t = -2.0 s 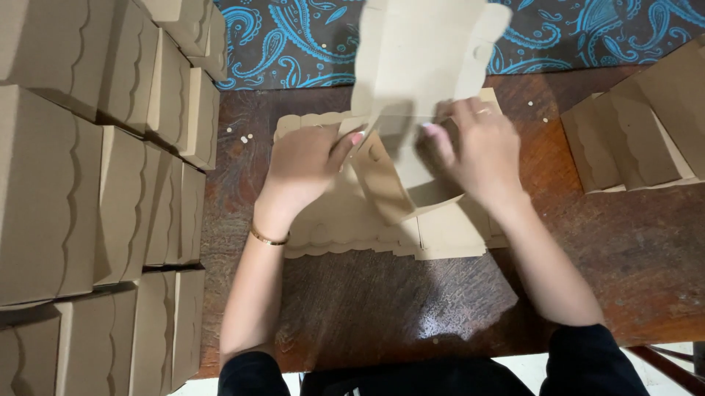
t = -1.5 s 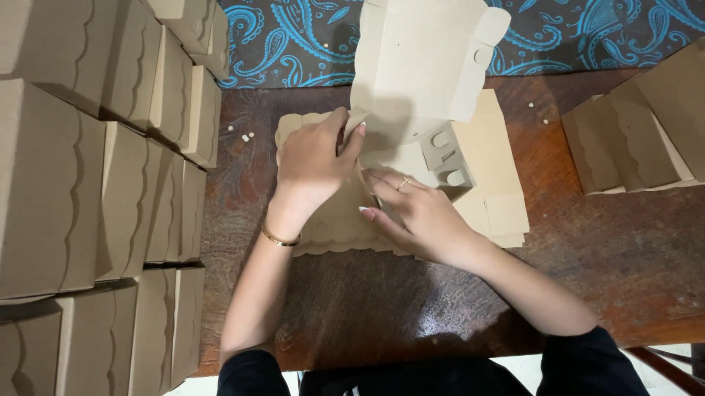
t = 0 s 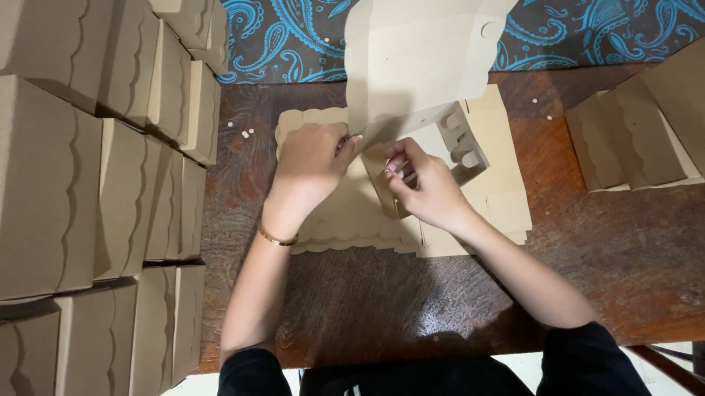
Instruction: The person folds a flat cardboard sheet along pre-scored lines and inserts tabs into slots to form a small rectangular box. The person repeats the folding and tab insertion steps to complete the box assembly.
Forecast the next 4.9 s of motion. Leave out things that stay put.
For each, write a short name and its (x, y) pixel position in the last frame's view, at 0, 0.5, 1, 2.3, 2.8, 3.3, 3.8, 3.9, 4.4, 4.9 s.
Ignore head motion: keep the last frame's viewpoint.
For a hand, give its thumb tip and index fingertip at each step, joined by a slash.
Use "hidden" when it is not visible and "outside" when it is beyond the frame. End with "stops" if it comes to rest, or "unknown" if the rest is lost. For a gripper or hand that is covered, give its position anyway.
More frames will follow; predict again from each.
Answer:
brown cardboard box with scalloped lid: (421, 110) (412, 111) (425, 111) (480, 111) (475, 131) (474, 123) (474, 125) (474, 124) (476, 127) (480, 130)
left hand: (352, 138)/(348, 150) (348, 120)/(344, 133) (367, 132)/(357, 141) (397, 132)/(389, 145) (396, 123)/(396, 136) (397, 129)/(390, 139) (395, 128)/(389, 140) (395, 129)/(389, 140) (399, 131)/(388, 140) (407, 135)/(403, 144)
right hand: (388, 178)/(387, 158) (372, 208)/(356, 178) (364, 191)/(365, 183) (426, 138)/(424, 137) (424, 128)/(423, 131) (424, 130)/(421, 126) (423, 130)/(423, 130) (423, 131)/(423, 131) (417, 133)/(417, 131) (429, 128)/(432, 149)

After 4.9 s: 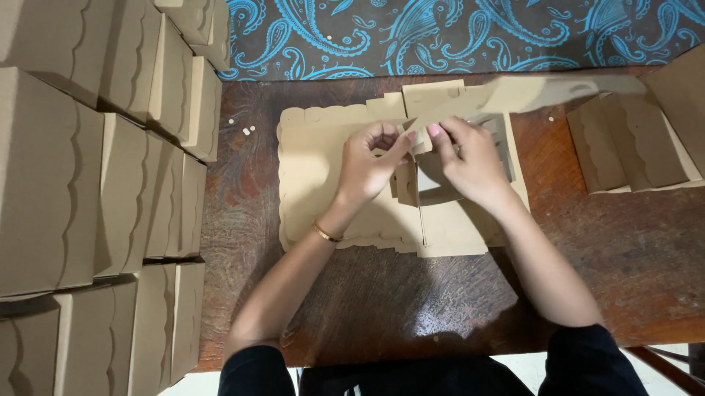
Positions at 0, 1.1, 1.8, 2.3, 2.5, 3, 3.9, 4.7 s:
brown cardboard box with scalloped lid: (485, 130) (474, 153) (479, 153) (455, 148) (424, 136) (424, 99) (391, 111) (387, 104)
left hand: (411, 134)/(406, 143) (409, 160)/(392, 128) (403, 170)/(410, 134) (367, 161)/(393, 117) (347, 154)/(365, 112) (345, 94)/(330, 75) (393, 114)/(387, 114) (408, 127)/(410, 127)
right hand: (433, 127)/(436, 148) (437, 147)/(432, 148) (441, 149)/(434, 139) (444, 144)/(437, 124) (453, 137)/(448, 120) (487, 80)/(500, 106) (427, 135)/(443, 117) (438, 130)/(443, 128)

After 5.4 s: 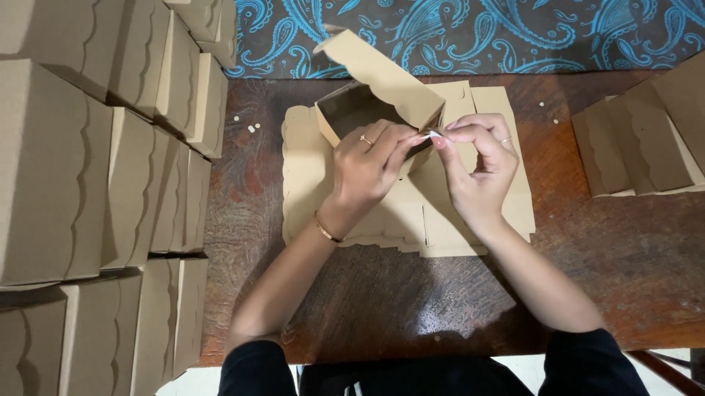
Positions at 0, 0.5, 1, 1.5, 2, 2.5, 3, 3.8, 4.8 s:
brown cardboard box with scalloped lid: (380, 105) (371, 102) (372, 104) (360, 152) (352, 151) (360, 146) (397, 146) (383, 148) (389, 168)
left hand: (418, 135)/(415, 138) (417, 138)/(414, 137) (422, 131)/(423, 123) (433, 143)/(420, 132) (430, 142)/(420, 137) (425, 147)/(424, 124) (447, 147)/(433, 128) (441, 168)/(432, 122) (358, 177)/(391, 121)
right hand: (436, 134)/(444, 135) (430, 133)/(439, 134) (448, 127)/(455, 126) (456, 127)/(465, 127) (452, 134)/(460, 132) (430, 149)/(454, 139) (475, 111)/(484, 108) (459, 122)/(463, 126) (446, 142)/(446, 134)

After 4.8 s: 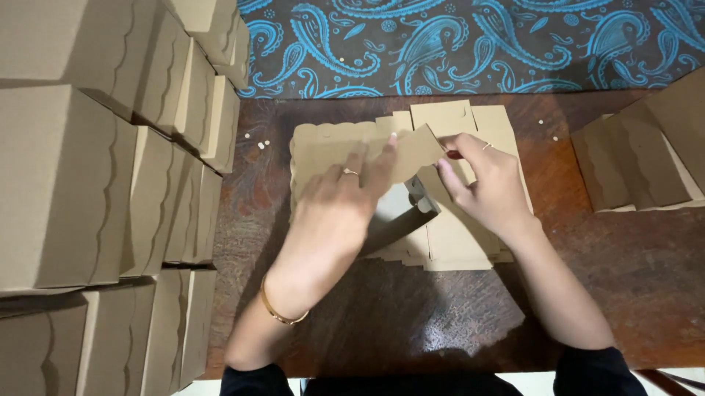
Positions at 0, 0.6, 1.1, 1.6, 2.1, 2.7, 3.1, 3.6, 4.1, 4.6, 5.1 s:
brown cardboard box with scalloped lid: (391, 185) (406, 200) (399, 196) (409, 203) (407, 210) (404, 210) (407, 210) (415, 208) (405, 213) (414, 203) (439, 171)
left hand: (361, 194)/(392, 141) (362, 204)/(403, 145) (365, 200)/(400, 140) (370, 209)/(404, 146) (365, 216)/(401, 149) (367, 211)/(394, 145) (365, 218)/(400, 157) (372, 220)/(407, 157) (364, 212)/(405, 151) (367, 213)/(416, 148) (356, 164)/(360, 114)
right hand: (445, 160)/(445, 153) (454, 158)/(441, 148) (439, 173)/(432, 141) (449, 160)/(445, 171) (446, 168)/(450, 179) (439, 182)/(443, 169) (443, 167)/(437, 170) (461, 161)/(466, 172) (448, 165)/(478, 187) (468, 168)/(488, 191) (521, 124)/(543, 154)

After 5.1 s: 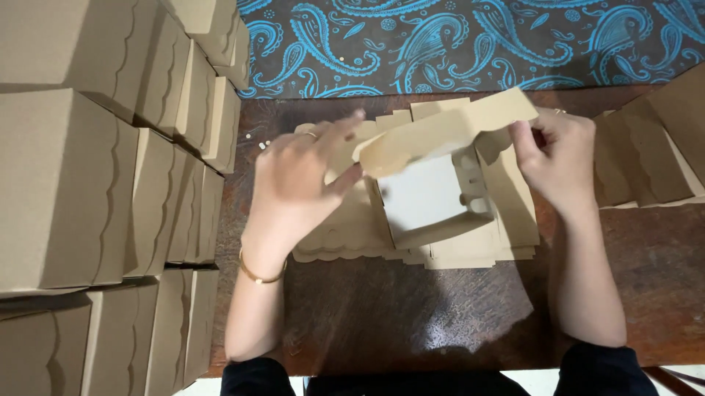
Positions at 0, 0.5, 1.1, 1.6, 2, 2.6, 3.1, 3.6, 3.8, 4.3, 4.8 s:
brown cardboard box with scalloped lid: (438, 171) (446, 154) (450, 148) (446, 144) (442, 146) (443, 146) (443, 148) (447, 141) (447, 141) (453, 142) (455, 143)
left hand: (355, 166)/(359, 116) (389, 168)/(395, 139) (400, 162)/(402, 146) (398, 150)/(398, 151) (398, 151)/(391, 156) (398, 152)/(394, 158) (402, 153)/(398, 158) (410, 153)/(409, 150) (420, 155)/(417, 150) (427, 165)/(421, 158) (424, 164)/(420, 160)
right hand: (520, 123)/(542, 152) (463, 153)/(459, 167) (456, 155)/(456, 157) (452, 148)/(458, 146) (453, 145)/(461, 145) (451, 145)/(459, 147) (454, 147)/(462, 147) (448, 150)/(453, 146) (447, 150)/(454, 143) (457, 146)/(454, 148) (456, 145)/(452, 146)

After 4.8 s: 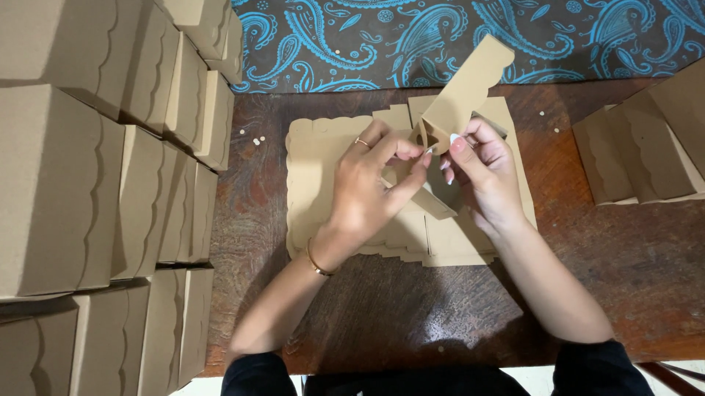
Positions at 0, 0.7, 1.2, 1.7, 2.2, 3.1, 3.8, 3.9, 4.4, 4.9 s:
brown cardboard box with scalloped lid: (454, 137) (468, 143) (482, 164) (483, 161) (478, 158) (423, 165) (430, 170) (430, 180) (420, 182) (413, 185)
left hand: (422, 160)/(418, 156) (431, 160)/(423, 159) (434, 165)/(427, 164) (439, 169)/(430, 158) (444, 170)/(411, 153) (369, 118)/(359, 136) (340, 150)/(392, 118) (342, 167)/(400, 145) (351, 216)/(398, 201) (352, 212)/(343, 171)
right hand: (455, 139)/(452, 141) (455, 149)/(454, 137) (457, 152)/(461, 119) (455, 150)/(457, 129) (448, 147)/(446, 140) (497, 134)/(523, 104) (491, 162)/(495, 123) (492, 177)/(489, 142) (471, 219)/(469, 188) (458, 239)/(449, 191)

